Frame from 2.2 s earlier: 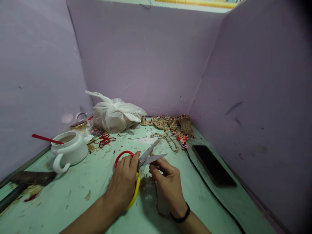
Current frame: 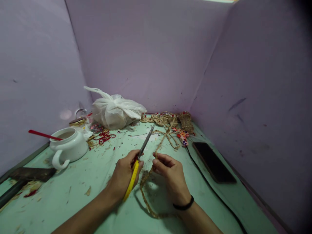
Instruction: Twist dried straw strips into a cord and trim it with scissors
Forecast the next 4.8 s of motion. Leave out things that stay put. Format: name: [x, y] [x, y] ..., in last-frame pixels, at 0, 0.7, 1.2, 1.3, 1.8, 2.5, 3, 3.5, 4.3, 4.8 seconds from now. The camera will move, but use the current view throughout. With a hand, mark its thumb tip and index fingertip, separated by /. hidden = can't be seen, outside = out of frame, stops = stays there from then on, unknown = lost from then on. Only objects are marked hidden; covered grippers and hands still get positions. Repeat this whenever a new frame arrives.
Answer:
left hand: [143, 163]/[144, 156] [133, 163]/[144, 151] [133, 155]/[144, 147] [133, 155]/[144, 148] [134, 157]/[144, 153] [151, 163]/[146, 152] [151, 168]/[147, 158] [132, 164]/[142, 154] [132, 160]/[142, 151] [134, 160]/[142, 155]
right hand: [152, 160]/[153, 156] [153, 160]/[155, 156] [152, 163]/[150, 157] [151, 164]/[149, 157] [150, 166]/[148, 160] [145, 166]/[147, 159] [152, 163]/[150, 152] [150, 163]/[149, 161] [150, 167]/[149, 157] [149, 167]/[149, 159]

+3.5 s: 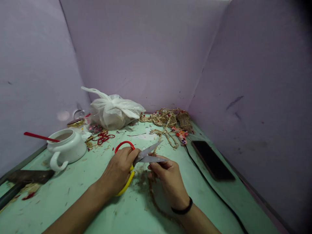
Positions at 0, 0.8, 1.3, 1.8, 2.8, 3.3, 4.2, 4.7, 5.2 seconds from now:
red and yellow scissors: [136, 159] [138, 157] [138, 157] [131, 152] [131, 152] [132, 160] [131, 161] stops
twisted straw cord: [152, 162] [151, 161] [151, 162] [151, 159] [152, 159] [159, 155] stops
left hand: [131, 165]/[140, 154] [131, 160]/[140, 151] [132, 160]/[140, 155] [130, 158]/[139, 149] [128, 158]/[138, 149] [125, 162]/[135, 152] [125, 165]/[134, 154] [125, 165]/[136, 153] [124, 166]/[134, 156]
right hand: [148, 163]/[148, 161] [148, 167]/[147, 157] [148, 167]/[147, 158] [149, 165]/[149, 153] [150, 164]/[149, 154] [158, 158]/[160, 148] [160, 158]/[159, 148] stops

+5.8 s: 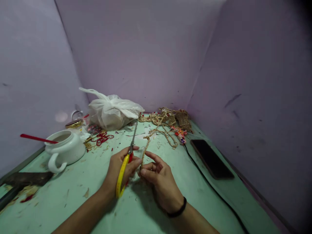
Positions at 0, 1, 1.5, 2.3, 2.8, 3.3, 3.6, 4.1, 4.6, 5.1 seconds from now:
red and yellow scissors: [130, 152] [133, 156] [133, 157] [136, 163] [139, 166] [133, 164] [131, 158] [137, 166] [130, 159] [135, 162]
twisted straw cord: [142, 162] [144, 158] [147, 160] [148, 165] [147, 165] [146, 160] [145, 161] [149, 159] [148, 161] [148, 164]
left hand: [141, 158]/[137, 149] [145, 165]/[142, 155] [146, 159]/[143, 156] [130, 168]/[141, 153] [135, 171]/[144, 155] [141, 165]/[143, 161] [144, 165]/[141, 159] [150, 173]/[147, 165] [129, 167]/[138, 155] [131, 163]/[141, 153]
right hand: [141, 170]/[146, 153] [144, 163]/[142, 161] [145, 163]/[145, 160] [148, 162]/[149, 157] [147, 163]/[146, 162] [145, 163]/[146, 161] [143, 163]/[143, 161] [146, 159]/[148, 156] [147, 162]/[146, 159] [145, 168]/[144, 158]

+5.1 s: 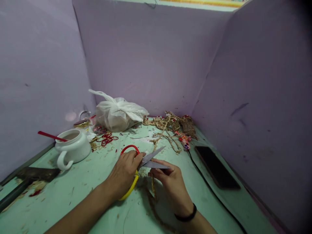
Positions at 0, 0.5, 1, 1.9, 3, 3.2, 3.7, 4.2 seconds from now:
red and yellow scissors: [140, 164] [140, 166] [140, 161] [129, 154] [108, 154] stops
twisted straw cord: [153, 168] [153, 169] [149, 167] [157, 164] [151, 144] [146, 139] [147, 142] [145, 144]
left hand: [135, 165]/[145, 156] [135, 168]/[144, 158] [152, 171]/[147, 162] [130, 157]/[130, 151] [151, 134]/[151, 137] [146, 130]/[145, 132] [142, 137]/[146, 139] [141, 139]/[141, 140]
right hand: [150, 172]/[149, 161] [151, 169]/[149, 165] [148, 169]/[147, 164] [155, 161]/[155, 160] [151, 139]/[149, 134] [147, 136]/[147, 133] [147, 137]/[145, 138] [148, 140]/[143, 142]

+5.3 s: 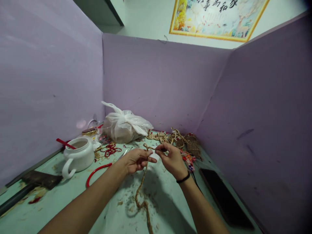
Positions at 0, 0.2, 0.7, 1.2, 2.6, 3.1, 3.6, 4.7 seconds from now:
red and yellow scissors: [116, 162] [116, 162] [116, 162] [116, 162] [116, 165] [114, 164] [136, 169] [143, 178]
twisted straw cord: [147, 159] [138, 157] [152, 182] [144, 174] [154, 185] [155, 185] [164, 179] [165, 180]
left hand: [151, 150]/[151, 153] [144, 151]/[145, 156] [158, 192]/[149, 202] [145, 160]/[146, 165] [109, 174]/[113, 167] [113, 170]/[111, 162] [130, 178]/[138, 163] [133, 180]/[142, 165]
right hand: [158, 150]/[157, 151] [166, 147]/[162, 146] [156, 145]/[150, 148] [154, 145]/[153, 137] [151, 182]/[153, 180] [154, 185]/[154, 180] [161, 176]/[163, 175] [162, 178]/[162, 176]

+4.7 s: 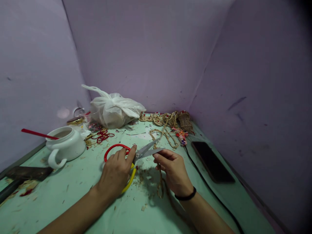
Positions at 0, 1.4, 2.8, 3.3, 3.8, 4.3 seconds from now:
twisted straw cord: [157, 156] [154, 153] [152, 157] stops
right hand: [153, 155]/[154, 154] [153, 157]/[152, 149] [150, 158]/[149, 157] [152, 163]/[147, 154] [153, 165]/[147, 156] [155, 166]/[149, 159]

